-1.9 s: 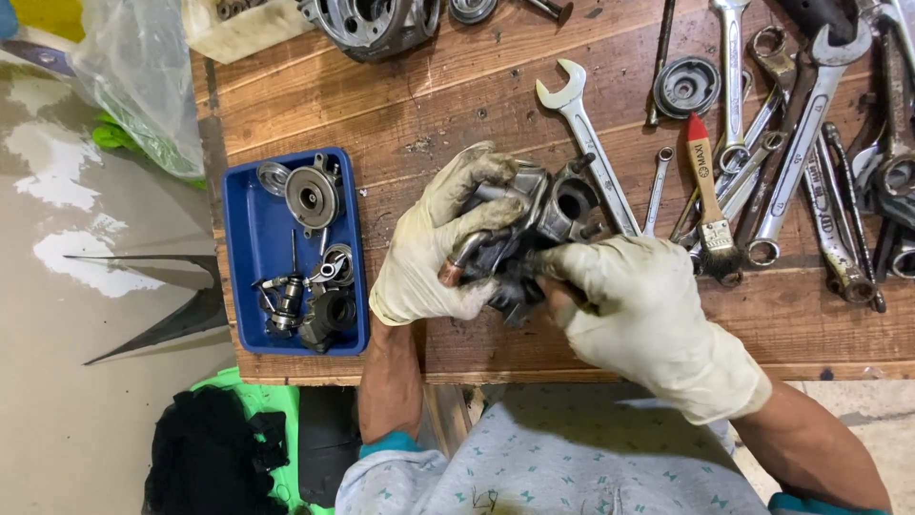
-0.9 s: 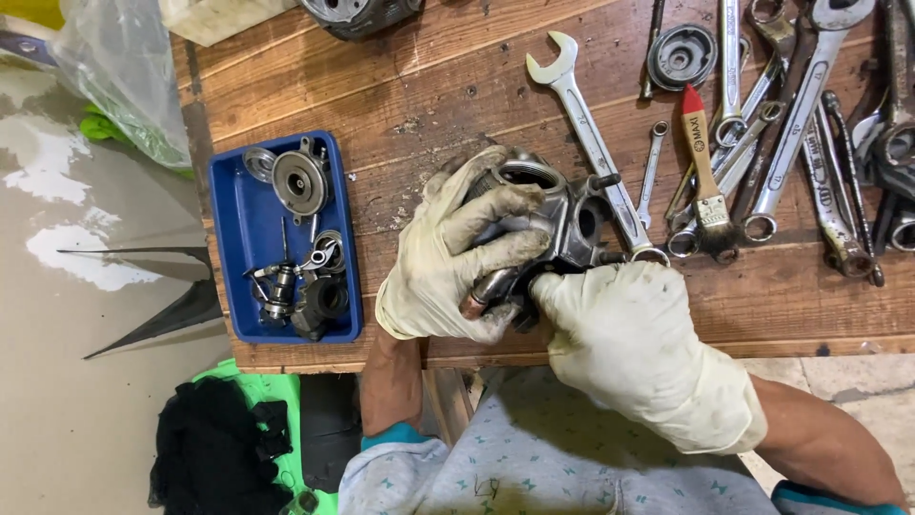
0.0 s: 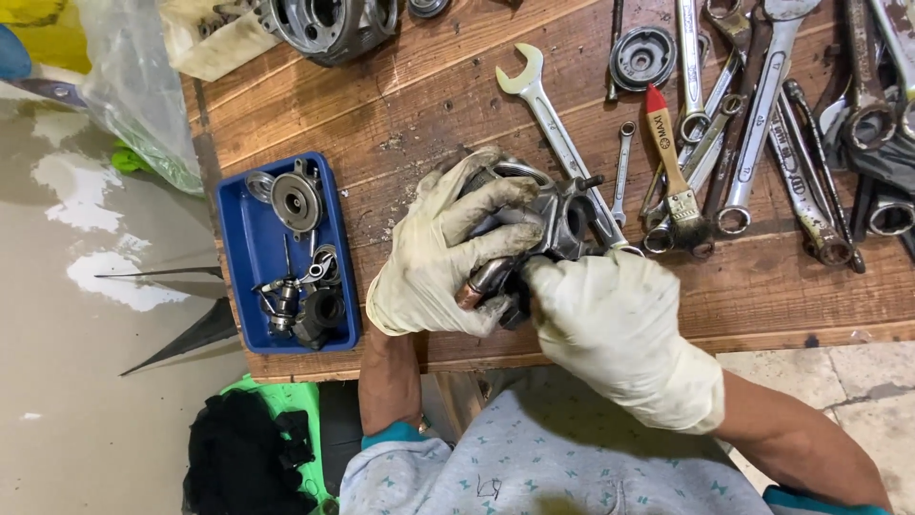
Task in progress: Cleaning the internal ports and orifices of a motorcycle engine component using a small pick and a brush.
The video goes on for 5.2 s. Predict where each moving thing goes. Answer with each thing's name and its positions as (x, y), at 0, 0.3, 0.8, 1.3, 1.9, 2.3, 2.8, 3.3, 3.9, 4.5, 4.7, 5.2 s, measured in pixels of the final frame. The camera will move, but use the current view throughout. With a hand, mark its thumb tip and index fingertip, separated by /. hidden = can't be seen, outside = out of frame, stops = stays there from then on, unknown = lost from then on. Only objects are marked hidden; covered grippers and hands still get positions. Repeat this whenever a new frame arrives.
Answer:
metal engine cylinder head: (526, 233) (529, 238) (525, 235) (522, 241) (494, 220) (478, 245) (469, 279) (472, 298) (466, 291) (466, 290) (468, 288) (467, 281)
left hand: (519, 280)/(530, 232) (524, 281)/(542, 239) (516, 278)/(536, 234) (519, 286)/(536, 241) (479, 280)/(492, 232) (491, 321)/(464, 264) (530, 326)/(500, 285) (530, 314)/(494, 288) (522, 299)/(485, 274) (529, 305)/(486, 273) (540, 307)/(493, 272) (541, 323)/(471, 273)
right hand: (573, 274)/(567, 296) (554, 297)/(561, 305) (550, 300)/(561, 299) (545, 316)/(540, 308) (567, 304)/(563, 298) (562, 326)/(550, 313) (556, 302)/(550, 301) (547, 285)/(546, 287) (565, 290)/(560, 290) (551, 278)/(557, 276) (563, 283)/(564, 284) (566, 281)/(592, 292)

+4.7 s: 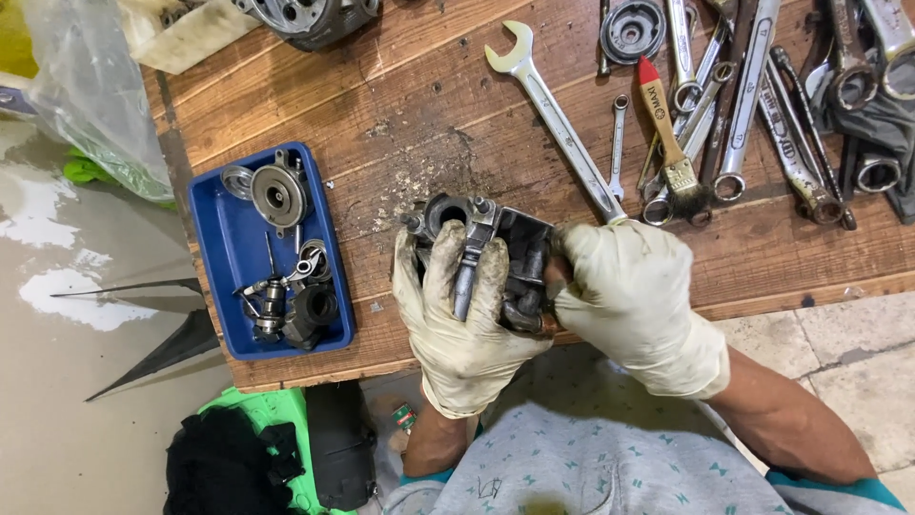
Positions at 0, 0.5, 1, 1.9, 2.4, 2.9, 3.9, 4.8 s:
metal engine cylinder head: (479, 260) (477, 254) (481, 242) (482, 233) (488, 234) (489, 236) (499, 226) (504, 226)
left hand: (553, 276)/(506, 240) (555, 293)/(482, 244) (564, 294)/(496, 227) (556, 278)/(498, 217) (566, 291)/(511, 219) (552, 287)/(514, 218) (540, 263)/(526, 202) (561, 270)/(526, 201)
right hand: (567, 257)/(569, 257) (572, 253)/(600, 261) (608, 244)/(572, 220) (605, 242)/(584, 224) (590, 251)/(582, 221) (564, 218)/(592, 251) (549, 231)/(608, 258) (591, 213)/(562, 191)

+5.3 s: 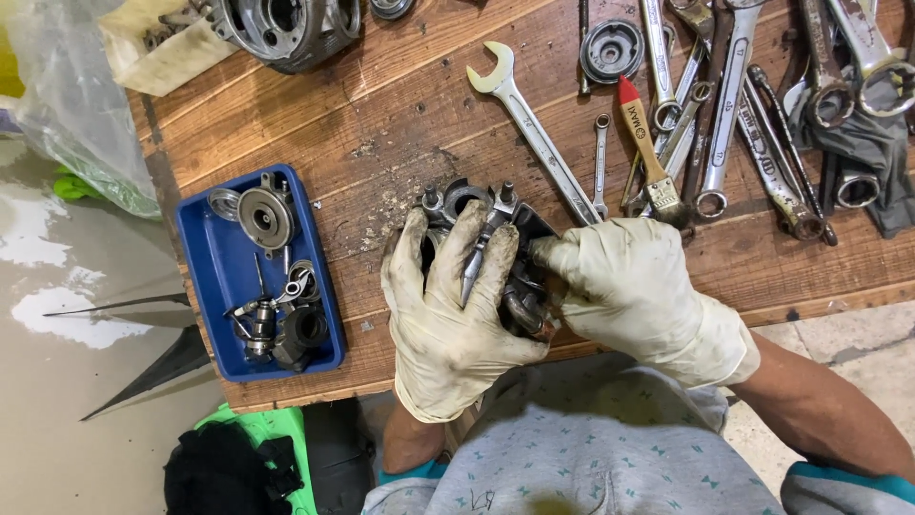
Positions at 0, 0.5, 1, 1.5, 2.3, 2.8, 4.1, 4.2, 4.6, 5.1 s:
left hand: (542, 312)/(506, 235) (547, 295)/(508, 230) (547, 293)/(506, 234) (548, 302)/(506, 235) (549, 309)/(503, 240) (546, 315)/(495, 244) (534, 295)/(493, 243) (536, 301)/(494, 243) (543, 315)/(495, 250) (537, 304)/(497, 245)
right hand: (563, 269)/(548, 251) (558, 266)/(544, 248) (552, 266)/(533, 247) (553, 276)/(536, 250) (554, 270)/(536, 252) (550, 268)/(546, 256) (541, 271)/(535, 262) (535, 272)/(529, 263) (532, 278)/(543, 267) (553, 254)/(561, 260)

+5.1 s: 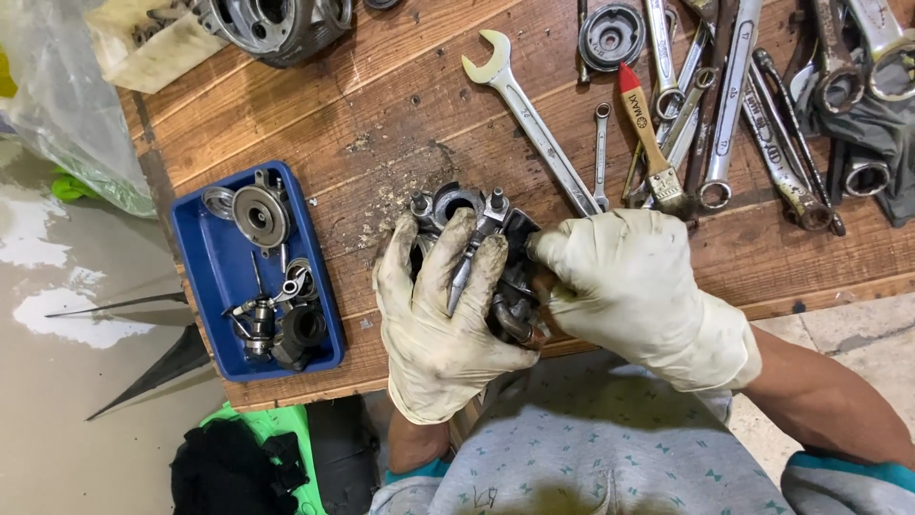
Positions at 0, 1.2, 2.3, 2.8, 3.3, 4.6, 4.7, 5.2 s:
left hand: (537, 302)/(495, 242) (531, 287)/(492, 233) (549, 298)/(506, 236) (556, 320)/(505, 239) (539, 311)/(487, 239) (535, 320)/(496, 232) (540, 309)/(489, 229) (538, 334)/(483, 234)
right hand: (554, 250)/(563, 256) (563, 229)/(545, 241) (552, 265)/(578, 265) (561, 263)/(546, 265) (559, 261)/(553, 252) (591, 259)/(580, 260) (555, 235)/(562, 244) (559, 259)/(561, 270)

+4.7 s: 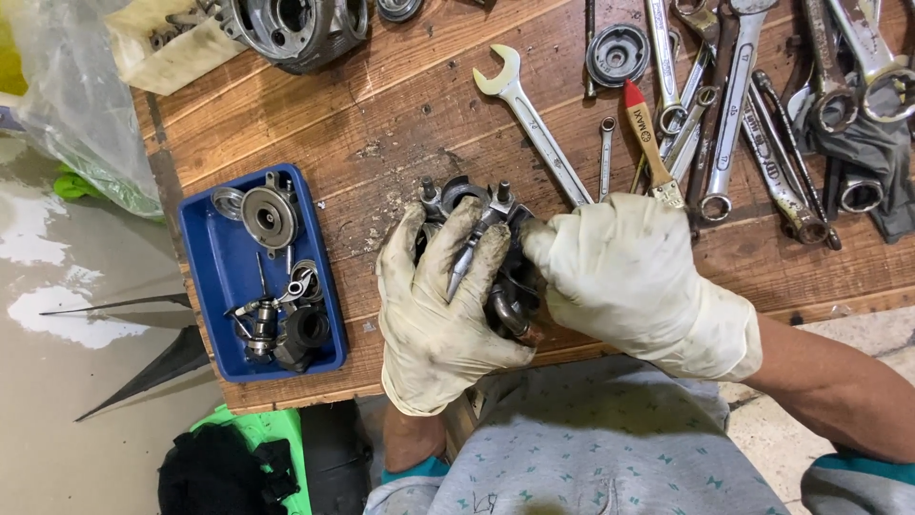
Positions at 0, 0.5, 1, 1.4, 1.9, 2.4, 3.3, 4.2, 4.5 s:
metal engine cylinder head: (479, 252) (476, 251) (478, 254) (474, 253) (473, 253) (450, 249) stops
wooden brush with red tip: (653, 157) (653, 157) (653, 157) (653, 157) (653, 157) (653, 157) (646, 159) (510, 239) (527, 212)
left hand: (544, 312)/(496, 231) (540, 338)/(491, 237) (546, 333)/(495, 238) (541, 325)/(491, 237) (538, 348)/(486, 238) (479, 314)/(438, 217) (483, 300)/(443, 213) (481, 297)/(445, 201) (477, 300)/(450, 204)
right hand: (559, 240)/(566, 249) (562, 264)/(564, 275) (566, 272)/(544, 252) (577, 278)/(569, 265) (548, 279)/(568, 284) (554, 234)/(550, 219) (640, 195)/(647, 141) (513, 252)/(499, 226) (512, 246)/(493, 210)

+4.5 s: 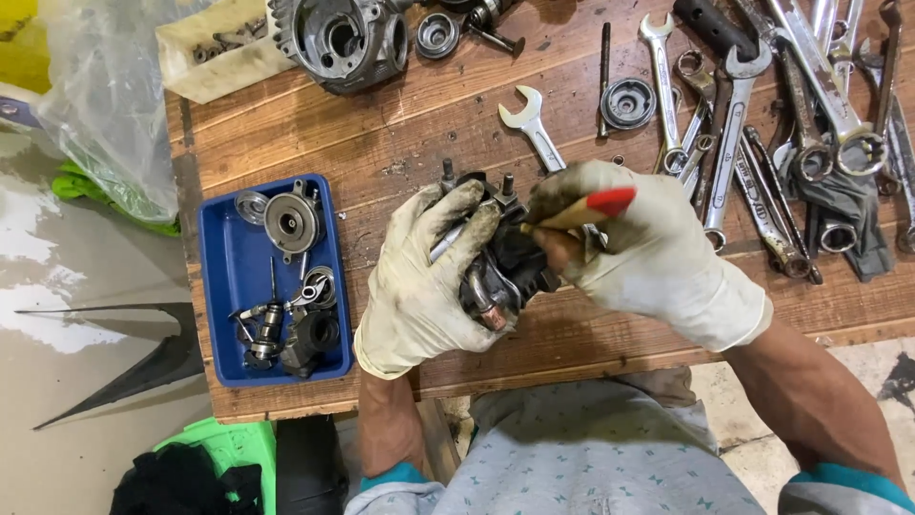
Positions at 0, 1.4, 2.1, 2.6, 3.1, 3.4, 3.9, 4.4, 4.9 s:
thin metal wire pick: (561, 248) (561, 248) (561, 248) (561, 248) (561, 248) (561, 248) (561, 248) (576, 235) (593, 221)
wooden brush with red tip: (565, 219) (587, 198) (555, 249) (602, 211) (628, 282) (602, 283) (670, 168) (664, 145) (664, 145)
left hand: (503, 304)/(491, 211) (496, 294)/(479, 210) (501, 300)/(482, 210) (506, 296)/(488, 212) (503, 297)/(491, 209) (522, 303)/(503, 215) (519, 304)/(496, 217) (521, 304)/(494, 221) (524, 317)/(486, 222)
right hand: (543, 253)/(533, 216) (557, 213)/(575, 193) (540, 257)/(535, 237) (564, 223)/(569, 198) (600, 267)/(603, 282) (585, 271)/(577, 261) (658, 186)/(671, 121) (550, 227)/(583, 244) (609, 245)/(599, 217)

